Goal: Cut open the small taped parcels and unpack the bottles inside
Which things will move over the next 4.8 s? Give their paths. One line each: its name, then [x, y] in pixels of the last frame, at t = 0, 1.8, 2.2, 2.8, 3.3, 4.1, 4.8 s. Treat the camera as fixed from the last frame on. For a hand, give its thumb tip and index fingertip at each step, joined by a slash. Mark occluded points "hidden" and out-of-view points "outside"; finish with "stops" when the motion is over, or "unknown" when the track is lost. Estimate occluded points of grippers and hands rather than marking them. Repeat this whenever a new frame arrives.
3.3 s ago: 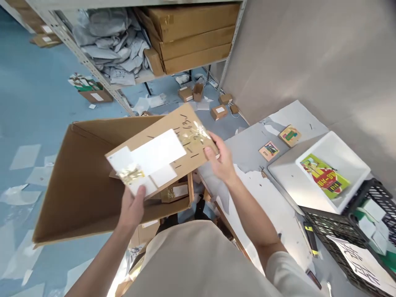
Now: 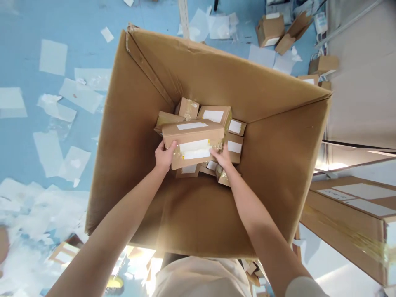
medium cardboard parcel with taped white label: [193, 145] hidden outside stops
small flat taped parcel with white label: [188, 153] [188, 153] [188, 153] [184, 149] [209, 182] outside outside
right hand: [205, 154]/[207, 148] outside [265, 206]/[264, 192] [194, 148]/[198, 142] [237, 196]/[241, 179] outside outside

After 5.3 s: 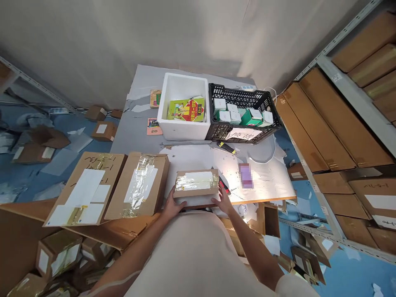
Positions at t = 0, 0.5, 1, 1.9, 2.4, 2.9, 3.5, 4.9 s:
left hand: [187, 201]/[177, 186] [181, 182]/[180, 185] [180, 196]/[176, 186] [178, 183]/[178, 189] [182, 199]/[176, 187] [179, 182]/[179, 184] [176, 198]/[175, 186] [179, 180]/[177, 181]
right hand: [212, 198]/[217, 184] [214, 183]/[212, 183] [219, 190]/[217, 183] [215, 182]/[213, 188] [216, 198]/[215, 182] [215, 180]/[216, 187] [218, 193]/[215, 181] [236, 177]/[236, 174]

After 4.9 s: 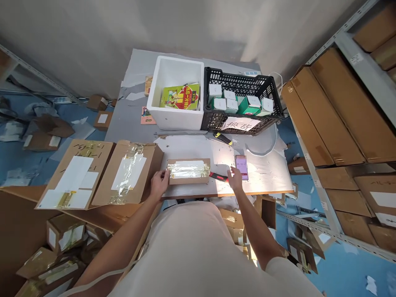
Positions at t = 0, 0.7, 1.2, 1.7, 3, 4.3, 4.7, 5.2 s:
small flat taped parcel with white label: [189, 171] [187, 171] [188, 170] [187, 169] [188, 170] [193, 163] stops
red and black utility knife: [218, 177] [218, 177] [217, 179] [205, 172] [180, 167] [224, 168] [219, 165] [222, 173]
left hand: [168, 170]/[168, 171] [168, 171]/[169, 173] [167, 170]/[169, 171] [172, 178]/[165, 170] [175, 185]/[183, 178] [192, 177]/[191, 152] stops
right hand: [229, 170]/[230, 167] [231, 173]/[233, 168] [219, 184]/[217, 177] [215, 177]/[212, 163] [203, 173]/[187, 169] [223, 175]/[222, 165] [222, 174]/[221, 164] [223, 183]/[220, 171]

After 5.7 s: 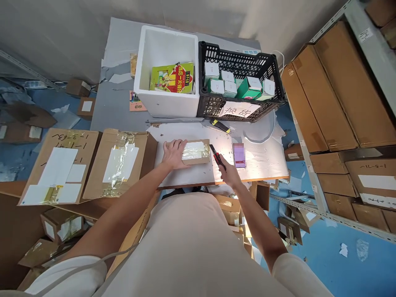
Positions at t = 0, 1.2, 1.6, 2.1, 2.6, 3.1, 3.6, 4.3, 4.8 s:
red and black utility knife: [218, 158] [221, 162] [219, 167] [224, 161] [227, 161] [219, 159] [219, 158] [217, 165] [219, 170]
right hand: [220, 166]/[220, 154] [220, 163]/[218, 153] [221, 171]/[218, 161] [230, 166]/[218, 155] [228, 161]/[229, 152] [220, 159]/[219, 151] [218, 159]/[215, 151] [216, 169]/[215, 159] [219, 176]/[218, 165]

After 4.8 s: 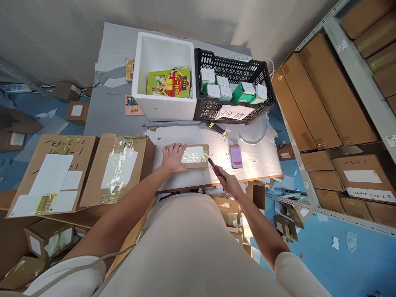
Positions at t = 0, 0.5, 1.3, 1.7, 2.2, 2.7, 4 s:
red and black utility knife: [217, 171] [211, 168] [209, 172] [208, 170] [220, 147] [218, 160] [217, 162]
left hand: [188, 169]/[186, 145] [173, 148]/[173, 142] [178, 142]/[177, 135] [175, 139]/[175, 133] [178, 160]/[170, 146] [191, 166]/[186, 142] [190, 164]/[187, 143]
right hand: [217, 177]/[216, 166] [208, 163]/[210, 166] [209, 170]/[207, 172] [209, 166]/[207, 167] [216, 151]/[217, 148] [218, 163]/[218, 151] [218, 168]/[213, 154]

